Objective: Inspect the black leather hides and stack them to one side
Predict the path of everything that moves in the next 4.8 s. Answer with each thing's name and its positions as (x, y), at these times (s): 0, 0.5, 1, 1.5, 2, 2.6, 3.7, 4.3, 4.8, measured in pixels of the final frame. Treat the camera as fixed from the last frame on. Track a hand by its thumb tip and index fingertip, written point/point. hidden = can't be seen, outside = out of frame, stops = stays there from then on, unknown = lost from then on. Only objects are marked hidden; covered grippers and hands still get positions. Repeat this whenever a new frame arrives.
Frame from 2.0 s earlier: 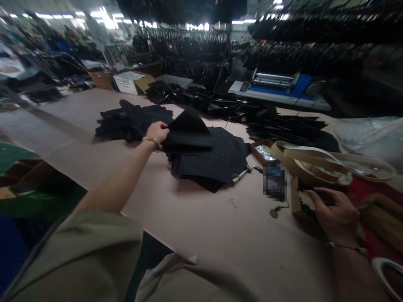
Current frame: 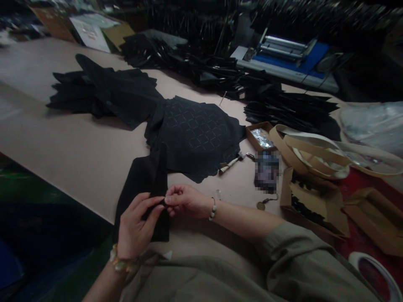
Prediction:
black leather panel: (145, 189) (145, 189) (145, 198) (143, 196) (144, 195) (145, 193) (152, 185) stops
small metal fitting: (164, 201) (163, 202) (165, 197) (164, 198) (163, 198) (162, 201) (167, 192) (166, 193) (168, 197)
left hand: (159, 205)/(162, 198) (159, 204)/(161, 200) (157, 196)/(161, 189) (157, 193)/(162, 191) (160, 196)/(164, 191) (159, 197)/(164, 191) (163, 191)/(167, 185) (162, 193)/(167, 189) (165, 198)/(167, 194)
right hand: (166, 201)/(167, 197) (164, 204)/(167, 198) (164, 197)/(165, 194) (163, 199)/(165, 196) (163, 198)/(169, 196) (161, 201)/(171, 198) (167, 194)/(166, 194) (165, 195)/(166, 194) (169, 194)/(175, 173)

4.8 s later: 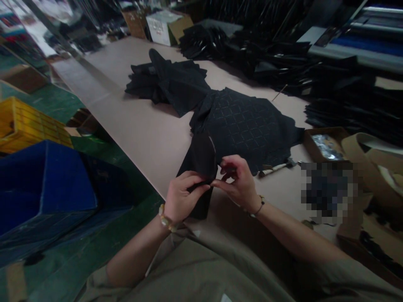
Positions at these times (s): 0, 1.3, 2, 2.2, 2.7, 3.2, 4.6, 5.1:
black leather panel: (198, 168) (200, 168) (201, 167) (199, 167) (199, 174) (195, 177) (170, 70) (170, 70)
black leather panel: (247, 129) (247, 129) (247, 129) (247, 129) (247, 129) (247, 129) (245, 129) (219, 105)
left hand: (208, 184)/(209, 181) (199, 194)/(209, 192) (200, 194)/(209, 193) (201, 193)/(210, 190) (202, 198)/(206, 198) (200, 200)/(201, 202) (218, 124)/(213, 116) (193, 107)/(189, 106)
right hand: (212, 181)/(220, 164) (220, 192)/(215, 196) (220, 193)/(215, 196) (218, 195)/(213, 196) (212, 197)/(211, 195) (206, 201)/(209, 194) unknown

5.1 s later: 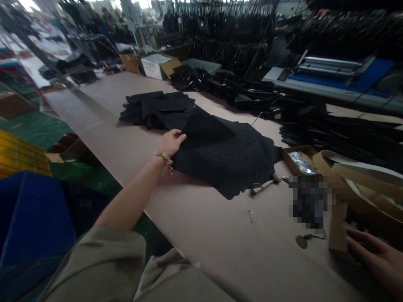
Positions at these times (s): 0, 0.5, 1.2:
black leather panel: (208, 137) (157, 155) (179, 204)
left hand: (184, 135)/(181, 133) (162, 171)/(167, 164) (194, 206)/(199, 199)

